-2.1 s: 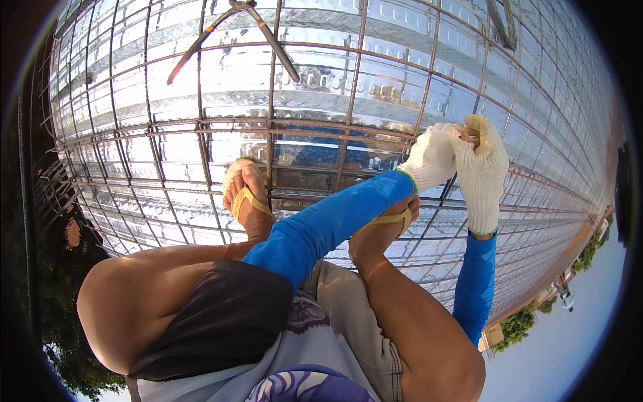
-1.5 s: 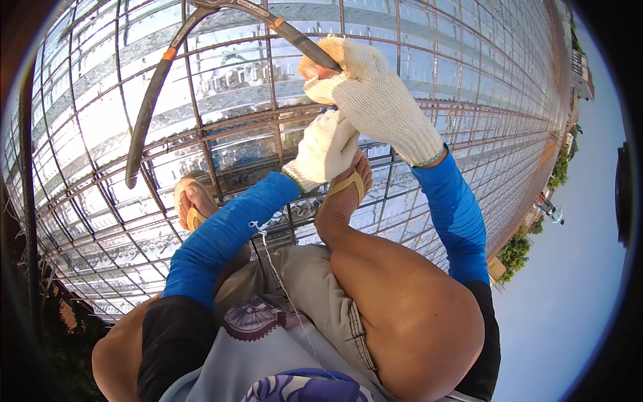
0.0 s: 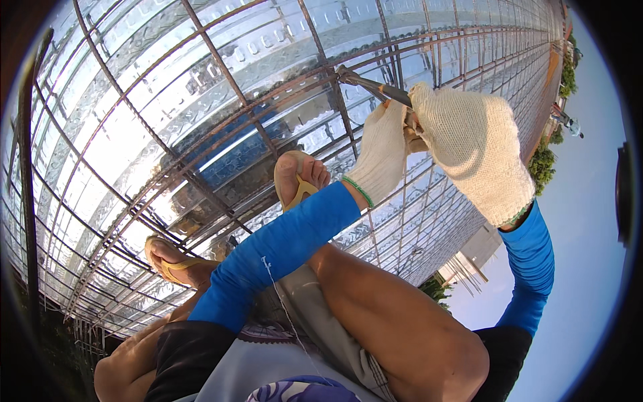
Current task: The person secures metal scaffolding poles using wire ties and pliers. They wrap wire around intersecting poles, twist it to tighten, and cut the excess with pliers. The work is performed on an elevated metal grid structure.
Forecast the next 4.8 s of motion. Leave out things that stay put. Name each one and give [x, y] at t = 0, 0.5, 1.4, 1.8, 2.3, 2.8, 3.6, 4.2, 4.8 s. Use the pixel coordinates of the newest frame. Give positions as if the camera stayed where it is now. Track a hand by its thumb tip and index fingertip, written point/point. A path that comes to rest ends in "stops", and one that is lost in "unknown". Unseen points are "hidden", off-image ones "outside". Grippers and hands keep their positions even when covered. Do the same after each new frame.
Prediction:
black pincer pliers with orange bands: [387, 91] [377, 89] [401, 102] [405, 102] [397, 100] [401, 103] [397, 103] [408, 100] [399, 98]
thin metal tie wire: hidden hidden hidden hidden hidden hidden [424, 193] [424, 203] [414, 203]
left hand: [405, 100]/[413, 102] [369, 114]/[382, 112] [340, 97]/[322, 90] [336, 94]/[331, 98] [350, 96]/[354, 103] [346, 145]/[341, 116] [411, 94]/[413, 122] [396, 106]/[416, 132] [408, 110]/[409, 134]
right hand: [432, 132]/[416, 92] [413, 154]/[401, 113] [412, 151]/[412, 145] [416, 132]/[409, 141] [419, 139]/[429, 136] [415, 141]/[412, 132] [437, 173]/[433, 121] [433, 140]/[433, 105] [441, 118]/[422, 93]

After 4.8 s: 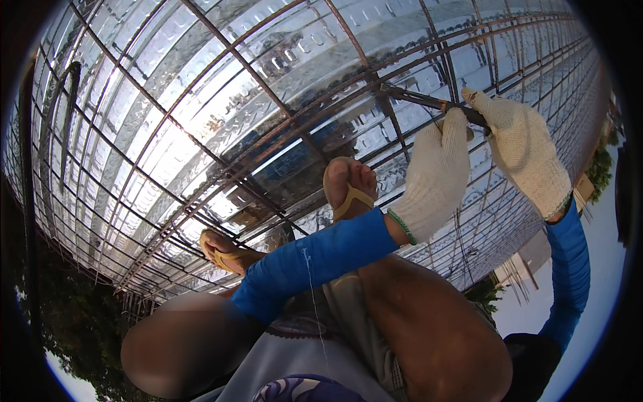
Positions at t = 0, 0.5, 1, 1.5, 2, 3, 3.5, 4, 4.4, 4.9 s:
black pincer pliers with orange bands: [444, 107] [489, 131] [453, 104] [442, 91] [432, 92] [451, 85] [446, 99] [450, 120] [441, 121] [440, 117]
thin metal tie wire: [458, 219] [461, 165] [458, 161] [455, 157] [442, 169] [438, 161] [465, 187] [469, 174] [496, 176] [515, 200]
left hand: [457, 116]/[460, 141] [451, 143]/[429, 122] [448, 105]/[457, 122] [437, 92]/[452, 96] [394, 77]/[442, 86] [409, 76]/[444, 73] [411, 77]/[438, 86] [420, 77]/[440, 104] [422, 73]/[430, 72] [422, 75]/[428, 87]
right hand: [494, 124]/[473, 95] [509, 183]/[495, 157] [485, 140]/[486, 130] [497, 118]/[484, 85] [495, 147]/[487, 113] [479, 156]/[467, 124] [480, 141]/[466, 105] [471, 157]/[475, 144] [465, 168]/[456, 168] [466, 154]/[470, 115]

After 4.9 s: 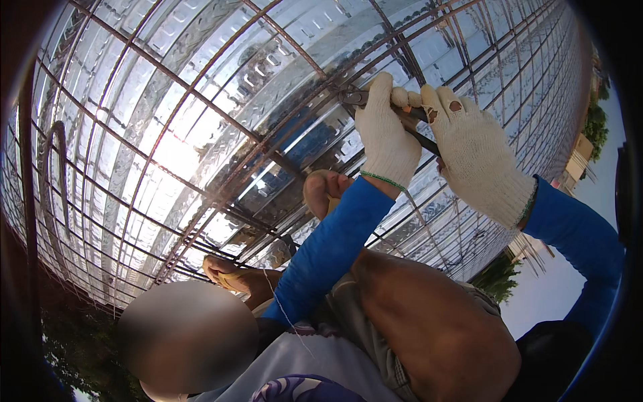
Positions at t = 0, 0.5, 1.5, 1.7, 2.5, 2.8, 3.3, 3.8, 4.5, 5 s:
black pincer pliers with orange bands: [407, 115] [404, 123] [407, 121] [407, 118] [409, 134] [410, 125] [408, 122] [417, 151] [402, 140] [415, 123]
thin metal tie wire: [498, 187] [520, 209] hidden hidden hidden hidden hidden hidden hidden hidden
left hand: [382, 75]/[389, 86] [374, 77]/[388, 71] [381, 83]/[387, 78] [379, 78]/[388, 78] [385, 81]/[398, 77] [385, 79]/[398, 79] [383, 76]/[385, 73] [405, 120]/[409, 138] [368, 116]/[382, 115] [376, 118]/[387, 119]
right hand: [442, 147]/[438, 106] [440, 176]/[435, 167] [434, 162]/[437, 140] [434, 162]/[442, 148] [432, 176]/[436, 169] [434, 158]/[436, 133] [435, 156]/[438, 124] [438, 203]/[427, 196] [414, 191]/[409, 172] [444, 160]/[436, 125]

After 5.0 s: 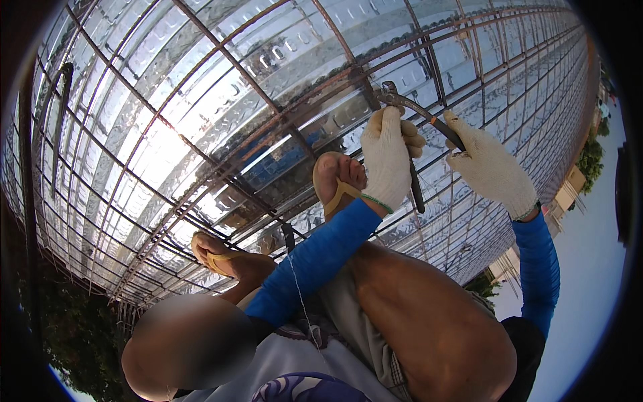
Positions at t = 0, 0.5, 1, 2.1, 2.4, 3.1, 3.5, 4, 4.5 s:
black pincer pliers with orange bands: [430, 120] [432, 114] [449, 133] [434, 125] [468, 118] [428, 111] [422, 110] [415, 116] [406, 128]
thin metal tie wire: hidden [410, 197] [414, 216] hidden hidden hidden hidden hidden hidden
left hand: [395, 110]/[403, 113] [380, 105]/[400, 114] [379, 104]/[395, 113] [386, 103]/[399, 111] [377, 99]/[380, 117] [360, 109]/[368, 111] [384, 108]/[379, 121] [390, 112]/[394, 133] [393, 114]/[397, 133]
right hand: [455, 157]/[448, 125] [458, 146]/[441, 110] [473, 176]/[448, 140] [451, 173]/[430, 143] [477, 176]/[451, 139] [455, 155]/[445, 122] [443, 159]/[439, 126] [427, 158]/[426, 139] [408, 168]/[406, 156]

